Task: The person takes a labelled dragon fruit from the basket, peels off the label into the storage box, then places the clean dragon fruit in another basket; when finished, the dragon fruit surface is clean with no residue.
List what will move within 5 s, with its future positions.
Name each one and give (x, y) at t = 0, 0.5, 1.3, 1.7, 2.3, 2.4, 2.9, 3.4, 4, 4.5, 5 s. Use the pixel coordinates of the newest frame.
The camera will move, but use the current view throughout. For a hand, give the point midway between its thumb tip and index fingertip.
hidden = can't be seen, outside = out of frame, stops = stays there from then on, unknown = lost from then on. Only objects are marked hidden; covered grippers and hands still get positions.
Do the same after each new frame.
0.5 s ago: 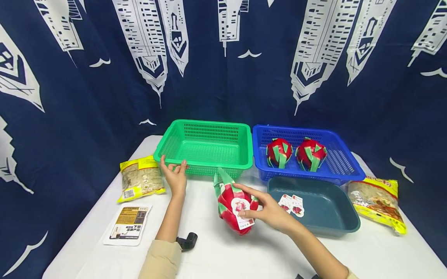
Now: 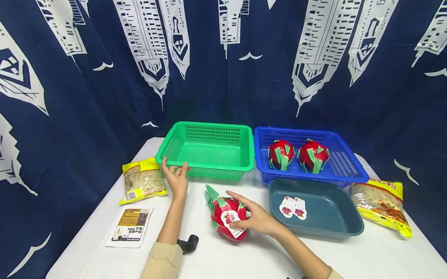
red dragon fruit with green leaves: (228, 217) (222, 206) (224, 203) (224, 202) stops
white dragon fruit label sticker: (233, 223) (234, 207) (234, 202) (234, 202) (233, 202) (233, 201) (234, 205) (313, 190) (312, 209) stops
left hand: (180, 160) (181, 159) (233, 199) stops
right hand: (234, 207) (240, 198) (241, 196) (246, 193) (246, 197) (247, 197) (253, 200) (325, 182) (317, 199) (313, 207) (314, 206)

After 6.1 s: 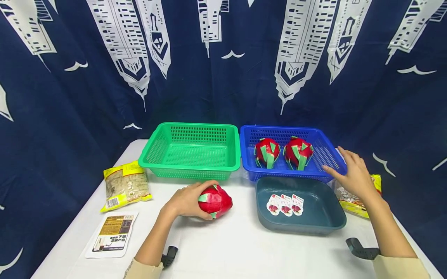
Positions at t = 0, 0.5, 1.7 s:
red dragon fruit with green leaves: (214, 201) (266, 150) hidden
left hand: (222, 200) (270, 151) unknown

